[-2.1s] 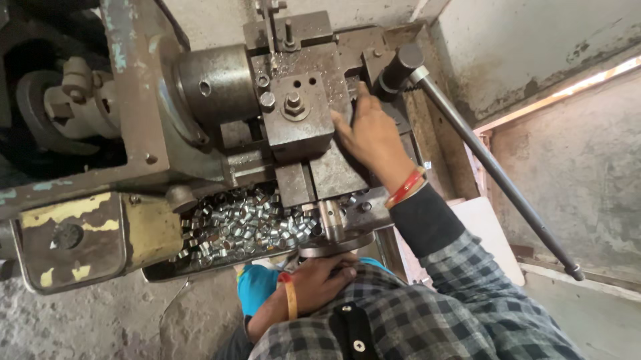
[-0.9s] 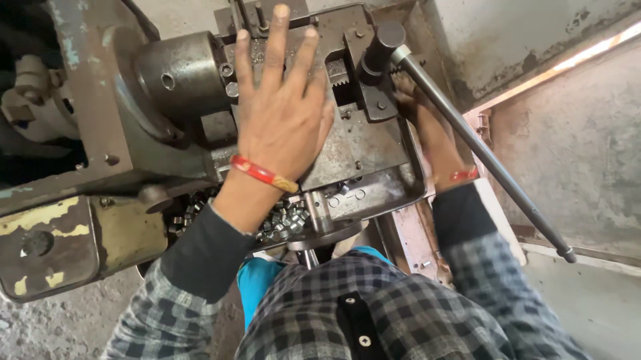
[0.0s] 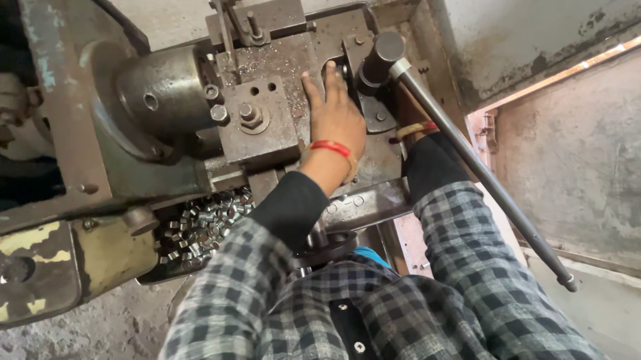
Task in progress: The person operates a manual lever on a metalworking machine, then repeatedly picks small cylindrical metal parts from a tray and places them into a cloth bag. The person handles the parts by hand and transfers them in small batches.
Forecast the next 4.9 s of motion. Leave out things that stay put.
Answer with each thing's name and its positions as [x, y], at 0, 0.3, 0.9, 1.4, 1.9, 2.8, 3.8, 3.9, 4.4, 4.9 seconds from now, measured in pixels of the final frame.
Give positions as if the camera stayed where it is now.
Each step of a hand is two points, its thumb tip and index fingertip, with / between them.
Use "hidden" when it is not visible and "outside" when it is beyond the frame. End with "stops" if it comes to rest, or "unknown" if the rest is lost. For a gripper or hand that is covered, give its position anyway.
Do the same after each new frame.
left hand: [360, 118]/[346, 94] [367, 126]/[356, 98] [357, 132]/[358, 105] [356, 137]/[353, 107] [355, 148]/[351, 110] [348, 142]/[341, 118] [350, 118]/[347, 96] [348, 147]/[349, 126] [231, 236]/[224, 221] [250, 238]/[227, 226]
right hand: [410, 57]/[393, 53] [411, 65]/[398, 59] [417, 69]/[408, 60] [411, 71]/[408, 60] [391, 91]/[389, 71] [398, 80]/[388, 74] [371, 81]/[371, 53] [368, 82]/[371, 66] [373, 82]/[387, 63] [349, 162]/[363, 145]

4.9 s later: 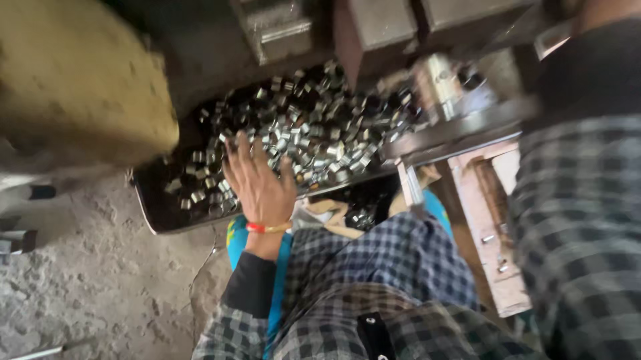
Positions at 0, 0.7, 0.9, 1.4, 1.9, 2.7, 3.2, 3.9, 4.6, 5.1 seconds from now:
tan cloth bag: [363, 208] [363, 208] [350, 195] [346, 214] [316, 204] [317, 228] [306, 262] stops
handful of metal rings: hidden hidden hidden hidden hidden hidden hidden hidden [135, 111] [226, 215]
handful of metal rings: hidden hidden hidden hidden hidden hidden hidden hidden [443, 101] [400, 225]
left hand: [286, 159]/[257, 139] [358, 228]/[357, 216] [344, 239]/[336, 235] [302, 224]/[276, 222] [237, 220]/[243, 216] [361, 299]/[349, 286] [157, 123]/[115, 105] [141, 122]/[94, 121] [157, 113]/[121, 112] [189, 201]/[223, 195]
right hand: [428, 74]/[446, 57] [417, 153]/[443, 144] [436, 144]/[464, 139] [400, 184]/[405, 180] [401, 179]/[399, 166] [342, 175]/[357, 155] [466, 68]/[501, 43] [448, 98]/[471, 87] [434, 117]/[441, 90] [409, 218]/[381, 201]

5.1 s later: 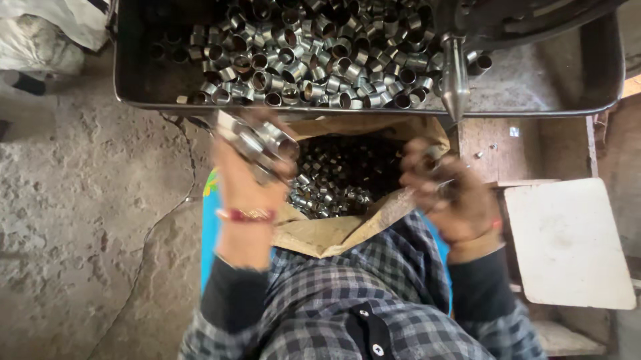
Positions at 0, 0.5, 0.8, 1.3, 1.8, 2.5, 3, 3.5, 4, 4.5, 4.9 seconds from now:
handful of metal rings: [258, 142] [322, 192] [332, 196] [332, 192] [337, 190] [342, 193] [355, 188] [345, 186] hidden hidden hidden
handful of metal rings: [437, 172] [377, 210] [369, 199] [397, 194] [397, 197] [384, 181] [375, 189] hidden hidden hidden hidden
left hand: [225, 119]/[259, 120] [299, 165]/[326, 169] [325, 180]/[335, 170] [320, 195]/[341, 167] [321, 181]/[346, 165] [346, 189]/[357, 170] [367, 192]/[361, 164] [364, 187]/[354, 151] [198, 70]/[190, 47] [198, 69]/[166, 36] [167, 60]/[147, 39]
right hand: [448, 163]/[419, 147] [384, 202]/[365, 188] [350, 206]/[361, 179] [410, 182]/[393, 173] [411, 194]/[394, 173] [388, 179]/[382, 170] [388, 184]/[360, 161] [388, 163]/[381, 145] [450, 73]/[474, 65] [475, 84]/[475, 71] [495, 60]/[494, 56]

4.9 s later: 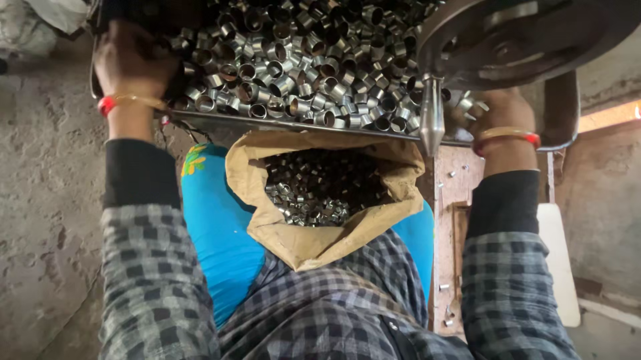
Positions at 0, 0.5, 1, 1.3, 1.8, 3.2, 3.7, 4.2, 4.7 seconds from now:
handful of metal rings: [158, 48] [320, 175] [324, 197] [313, 191] hidden hidden hidden hidden hidden
handful of metal rings: [467, 110] [443, 170] [365, 183] [337, 188] hidden hidden hidden hidden hidden
handful of metal rings: hidden hidden hidden hidden hidden [149, 39] [210, 50] [311, 163] [312, 201]
handful of metal rings: hidden hidden hidden hidden hidden [467, 107] [460, 139] [392, 206] [387, 203]
left hand: [159, 59]/[139, 36] [294, 159]/[316, 156] [300, 170]/[323, 179] [302, 165]/[318, 171] [318, 203]/[317, 203] [150, 32]/[146, 17] [193, 51]/[184, 12] [300, 185]/[316, 138] [319, 204]/[325, 189]
right hand: [482, 87]/[482, 83] [471, 149]/[454, 148] [363, 193]/[350, 167] [341, 194]/[319, 168] [400, 162]/[390, 154] [486, 66]/[475, 70] [487, 124]/[457, 111] [404, 203]/[386, 181] [406, 188]/[386, 177]

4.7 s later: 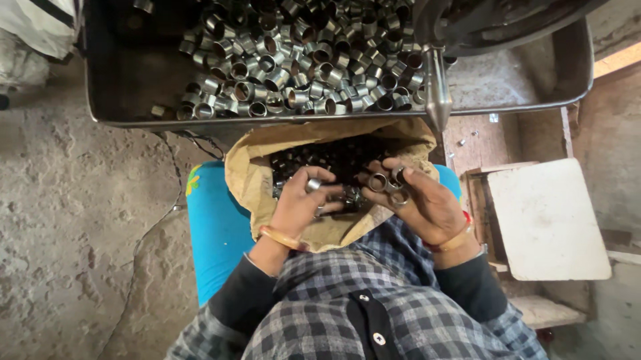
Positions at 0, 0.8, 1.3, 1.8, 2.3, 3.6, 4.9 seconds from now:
handful of metal rings: [389, 185] [469, 129] hidden hidden hidden hidden hidden
handful of metal rings: hidden hidden hidden [183, 70] [324, 168] hidden hidden
handful of metal rings: hidden hidden hidden [472, 84] [410, 165] [406, 166] [393, 176]
left hand: [323, 194]/[328, 178] [328, 182]/[323, 156] [230, 114]/[197, 96] [178, 64]/[173, 31] [299, 151]/[331, 142] [277, 139]/[279, 123] [266, 118]/[292, 109]
right hand: [406, 169]/[385, 160] [460, 131]/[463, 113] [423, 105]/[424, 79] [476, 74]/[478, 46] [415, 139]/[400, 133] [415, 147]/[406, 140] [400, 171]/[390, 152]

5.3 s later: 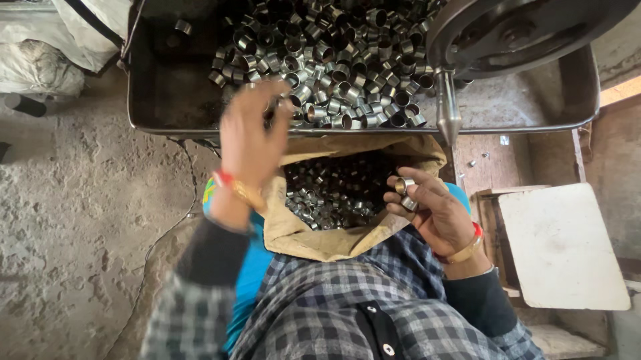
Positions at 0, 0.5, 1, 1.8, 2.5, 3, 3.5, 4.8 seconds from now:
handful of metal rings: [407, 193] [395, 201] [387, 205] hidden hidden hidden hidden hidden
handful of metal rings: hidden [260, 63] [207, 64] [336, 186] hidden hidden hidden hidden
handful of metal rings: hidden hidden hidden hidden hidden hidden [221, 98] [247, 89]
left hand: [284, 108]/[281, 90] [276, 77]/[260, 50] [195, 56]/[202, 49] [333, 181]/[333, 161] [224, 53]/[200, 26] [225, 75]/[198, 51] [234, 112]/[228, 81] [222, 79]/[240, 61]
right hand: [415, 188]/[403, 171] [401, 193]/[388, 181] [393, 195]/[379, 185] [419, 154]/[412, 138] [468, 93]/[471, 79] [465, 88]/[462, 80] [461, 89]/[467, 78] [412, 180]/[392, 176]

